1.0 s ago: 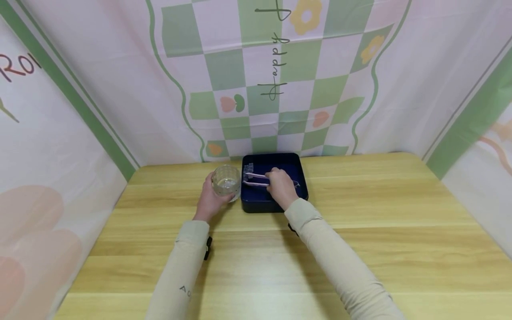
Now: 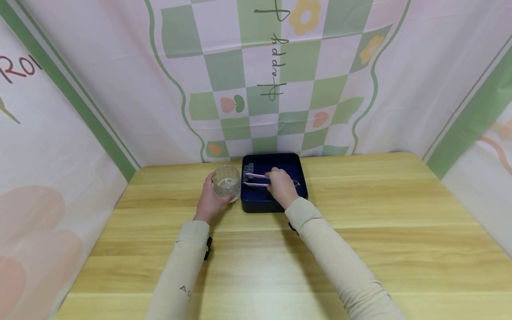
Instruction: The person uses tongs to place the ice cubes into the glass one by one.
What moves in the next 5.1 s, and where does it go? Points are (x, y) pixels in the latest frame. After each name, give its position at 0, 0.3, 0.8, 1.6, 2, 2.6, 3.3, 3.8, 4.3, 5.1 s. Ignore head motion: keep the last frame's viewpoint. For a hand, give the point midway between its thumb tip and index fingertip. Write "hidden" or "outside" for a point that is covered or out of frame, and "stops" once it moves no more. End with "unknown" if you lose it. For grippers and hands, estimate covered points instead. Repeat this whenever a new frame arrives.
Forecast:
pink and navy tongs: (263, 180) (265, 181) (265, 179) (267, 178) (267, 178) (267, 179) (268, 179) (272, 171) (265, 168) (251, 178)
clear ice cube: (246, 180) (246, 180) (246, 180) (246, 180) (246, 180) (250, 176) (250, 177) (252, 168) (244, 165) (229, 177)
right hand: (278, 181) (279, 181) (279, 180) (281, 178) (282, 178) (281, 179) (282, 179) (286, 172) (278, 170) (264, 179)

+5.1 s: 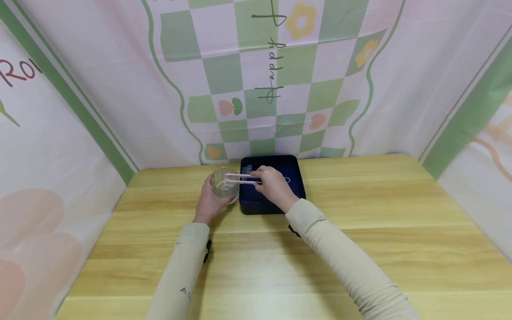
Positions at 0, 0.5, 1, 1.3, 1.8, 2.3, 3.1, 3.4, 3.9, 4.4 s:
pink and navy tongs: (250, 180) (249, 180) (250, 174) (262, 171) (265, 180) (262, 182) stops
right hand: (262, 180) (261, 180) (264, 175) (276, 172) (279, 181) stops

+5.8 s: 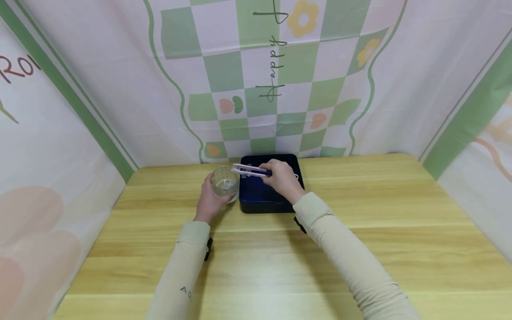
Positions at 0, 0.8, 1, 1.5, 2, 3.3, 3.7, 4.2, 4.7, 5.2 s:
pink and navy tongs: (258, 172) (250, 177) (250, 177) (258, 169) (266, 172) (264, 177) (264, 177) (266, 174) (268, 168) (264, 168)
clear ice cube: (234, 168) (227, 175) (227, 185) hidden hidden hidden hidden hidden hidden hidden
clear ice cube: hidden hidden hidden hidden (247, 173) (248, 174) (248, 174) (249, 170) (249, 164) (241, 164)
right hand: (271, 173) (264, 177) (265, 177) (272, 170) (280, 174) (278, 178) (279, 178) (282, 175) (283, 170) (278, 170)

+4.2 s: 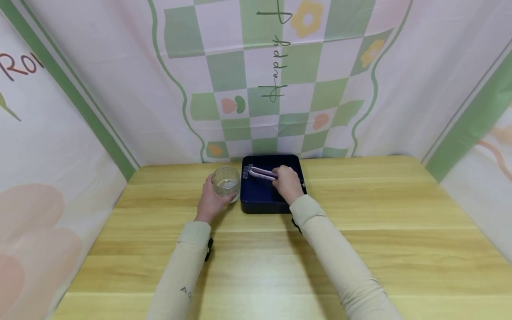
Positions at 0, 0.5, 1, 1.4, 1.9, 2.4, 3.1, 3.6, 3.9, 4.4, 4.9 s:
pink and navy tongs: (268, 174) (270, 168) (265, 168) (258, 174) (254, 178) (253, 177) (263, 169) (267, 174) (267, 176) (265, 177) (262, 178)
clear ice cube: (250, 171) (251, 164) (243, 164) (235, 172) (232, 176) (229, 185) hidden hidden hidden hidden hidden
right hand: (284, 176) (285, 171) (280, 170) (273, 176) (269, 179) (269, 179) (278, 171) (281, 175) (281, 177) (278, 178) (277, 179)

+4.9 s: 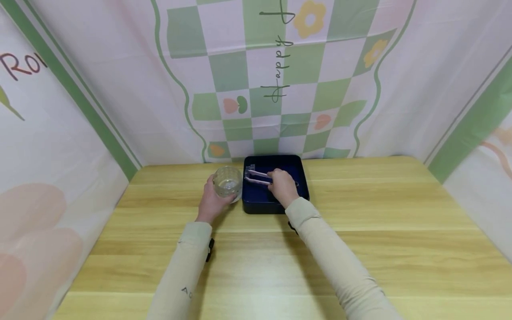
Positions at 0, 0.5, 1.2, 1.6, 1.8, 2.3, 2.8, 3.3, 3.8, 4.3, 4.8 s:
pink and navy tongs: (264, 179) (264, 179) (267, 179) (271, 173) (273, 172) (267, 168) (257, 172) (254, 177) stops
clear ice cube: (246, 176) (247, 177) (250, 176) (252, 170) (253, 166) (246, 162) (233, 168) (230, 173) (231, 174) (231, 174) (231, 185)
right hand: (279, 180) (279, 180) (281, 180) (286, 175) (288, 173) (282, 170) (271, 174) (268, 178) stops

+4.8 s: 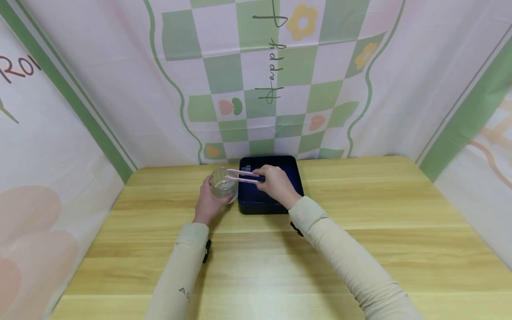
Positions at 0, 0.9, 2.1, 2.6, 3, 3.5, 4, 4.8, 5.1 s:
pink and navy tongs: (250, 177) (264, 168) (264, 174) (264, 174) (264, 174) (264, 175) (265, 176) (259, 176) (258, 177)
right hand: (265, 178) (279, 170) (279, 176) (279, 175) (278, 175) (278, 176) (280, 176) (274, 177) (273, 178)

